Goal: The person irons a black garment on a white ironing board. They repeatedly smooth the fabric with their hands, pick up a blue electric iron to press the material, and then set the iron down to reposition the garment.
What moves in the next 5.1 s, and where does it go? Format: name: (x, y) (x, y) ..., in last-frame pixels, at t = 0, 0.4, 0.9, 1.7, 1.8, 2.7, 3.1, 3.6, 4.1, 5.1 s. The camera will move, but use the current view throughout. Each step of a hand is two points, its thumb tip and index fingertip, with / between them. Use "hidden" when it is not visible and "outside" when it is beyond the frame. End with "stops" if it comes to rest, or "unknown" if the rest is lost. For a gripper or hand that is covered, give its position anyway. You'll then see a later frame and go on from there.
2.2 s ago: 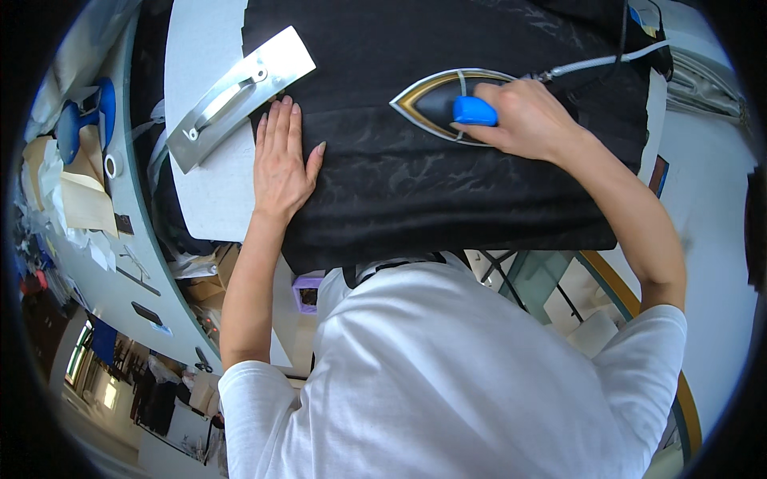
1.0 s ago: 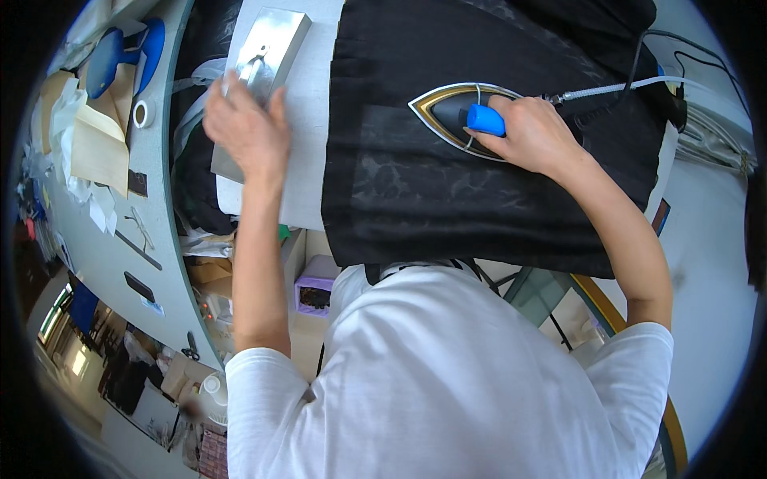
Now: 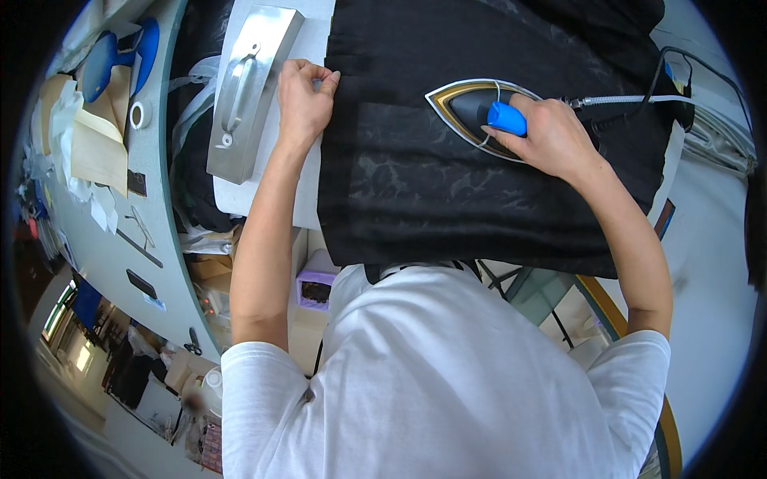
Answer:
electric iron with blue handle: (494, 117) (495, 116) (485, 114) (379, 91) (374, 96) (358, 107) (275, 77) (218, 70) (230, 23) outside
right hand: (490, 130)/(514, 120) (492, 130)/(514, 121) (492, 133)/(515, 121) (420, 124)/(450, 102) (424, 127)/(452, 106) (420, 120)/(450, 99) (385, 82)/(421, 69) (367, 65)/(406, 53) (353, 57)/(390, 49) (345, 9)/(383, 11)

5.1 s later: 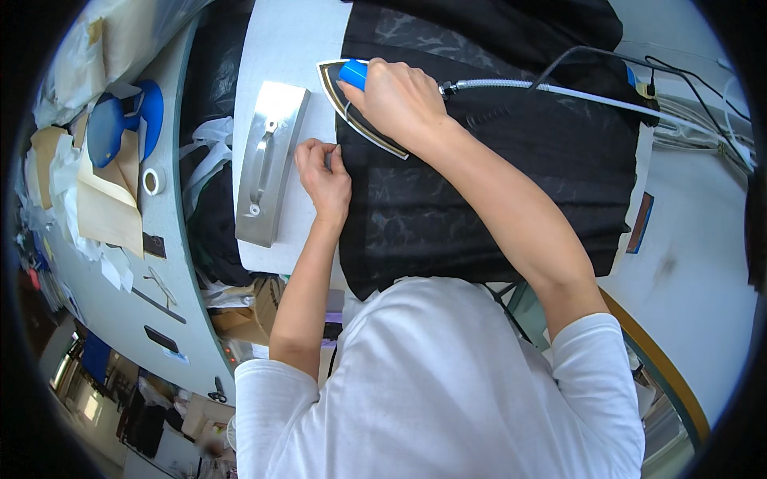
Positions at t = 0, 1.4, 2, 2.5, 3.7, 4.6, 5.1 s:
electric iron with blue handle: (362, 96) (654, 183) (657, 197) (645, 236) (643, 245) stops
black patterned garment: (479, 132) (479, 132) (479, 132) (479, 132) (471, 149) (471, 141) (472, 142)
left hand: (338, 150)/(334, 152) (468, 136)/(477, 113) (568, 162)/(570, 137) (528, 168)/(525, 141) (344, 209)/(340, 214) (335, 166)/(332, 171) (335, 163)/(329, 169)
right hand: (345, 87)/(377, 84) (637, 168)/(638, 167) (644, 179)/(644, 180) (645, 218)/(645, 229) (505, 196)/(509, 194) (514, 158)/(513, 155) (512, 158)/(511, 155)

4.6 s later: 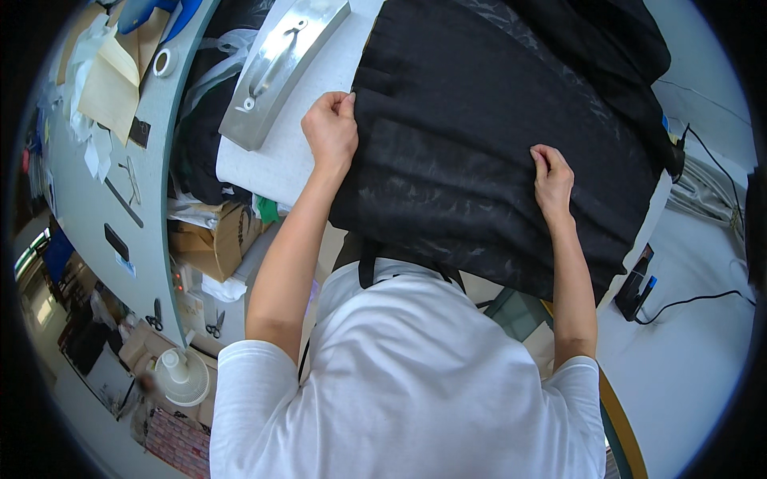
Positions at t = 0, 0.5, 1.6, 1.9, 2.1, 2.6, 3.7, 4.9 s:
black patterned garment: (491, 138) (492, 139) (498, 158) (497, 157) (496, 158) (498, 157) (501, 151) (508, 142)
left hand: (350, 94)/(345, 100) (351, 92)/(343, 98) (388, 107)/(362, 87) (397, 111)/(360, 87) (400, 114)/(360, 88) (404, 113)/(362, 88) (391, 119)/(365, 91) (357, 104)/(356, 101)
right hand: (536, 152)/(535, 149) (534, 151)/(534, 148) (531, 144)/(532, 144) (528, 143)/(532, 144) (527, 144)/(532, 144) (528, 144)/(533, 145) (408, 160)/(420, 115) unknown

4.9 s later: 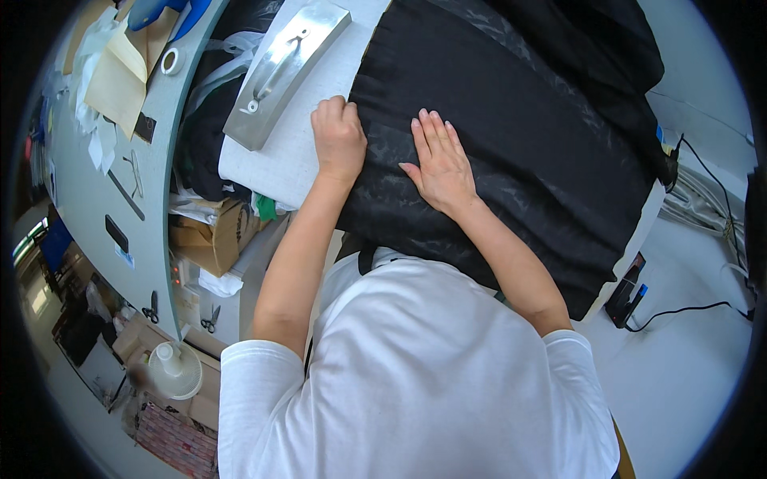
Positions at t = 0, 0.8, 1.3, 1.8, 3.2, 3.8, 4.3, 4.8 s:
rectangular metal weight with handle: (283, 72) (283, 72) (284, 82) (335, 88) (383, 88) stops
black patterned garment: (497, 150) (491, 149) (491, 149) (491, 149) (560, 189) (578, 196) (582, 200) (563, 190)
left hand: (354, 111)/(353, 107) (394, 131)/(363, 106) (400, 136)/(367, 108) (400, 136)/(370, 110) (547, 221)/(559, 216) (579, 190)/(579, 191) (575, 182)/(576, 183) (578, 181)/(577, 181)

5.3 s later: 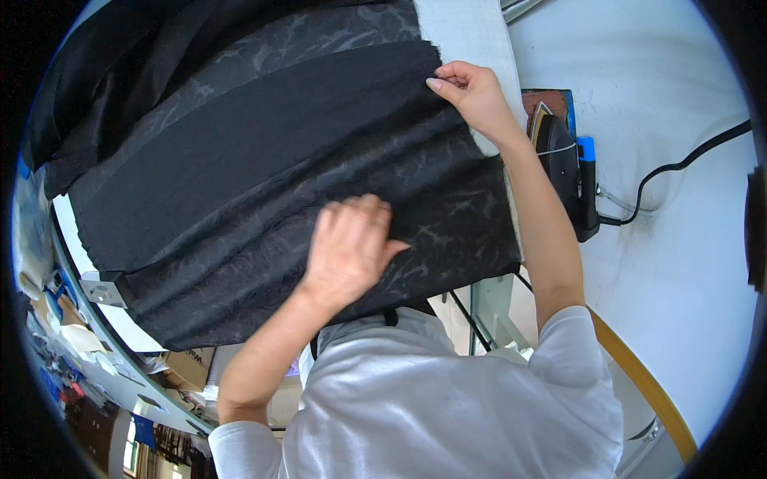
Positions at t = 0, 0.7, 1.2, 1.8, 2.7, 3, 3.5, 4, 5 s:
black patterned garment: (282, 162) (285, 164) (342, 170) (337, 170) (296, 167) (295, 167) (274, 179) stops
left hand: (389, 240)/(379, 206) (397, 237)/(391, 219) (339, 134)/(330, 136) (334, 122)/(322, 122) (436, 149)/(427, 99) (440, 143)/(430, 94) (437, 131)/(437, 96) (435, 127)/(439, 93) (432, 139)/(425, 96)
right hand: (428, 83)/(431, 81) (439, 86)/(446, 83) (435, 88)/(437, 84) (438, 80)/(445, 85) (441, 81)/(445, 84) (441, 82)/(445, 84) (473, 116)/(480, 121) (451, 80)/(465, 54) (426, 45)/(449, 20)

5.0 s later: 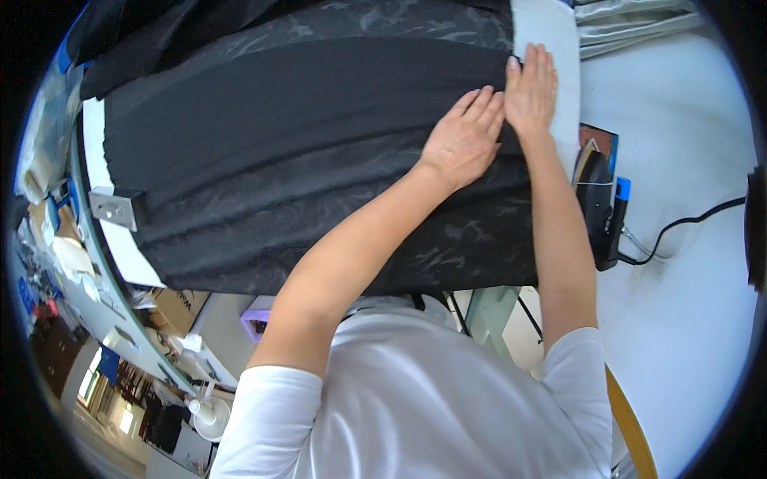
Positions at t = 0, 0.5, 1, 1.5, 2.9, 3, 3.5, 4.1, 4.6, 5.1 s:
left hand: (497, 143)/(501, 104) (431, 111)/(403, 68) (387, 115)/(357, 75) (387, 115)/(357, 75) (257, 162)/(209, 151) (257, 160)/(210, 150) (253, 162)/(201, 157) (297, 151)/(278, 114) (294, 147)/(269, 111) (479, 116)/(481, 79)

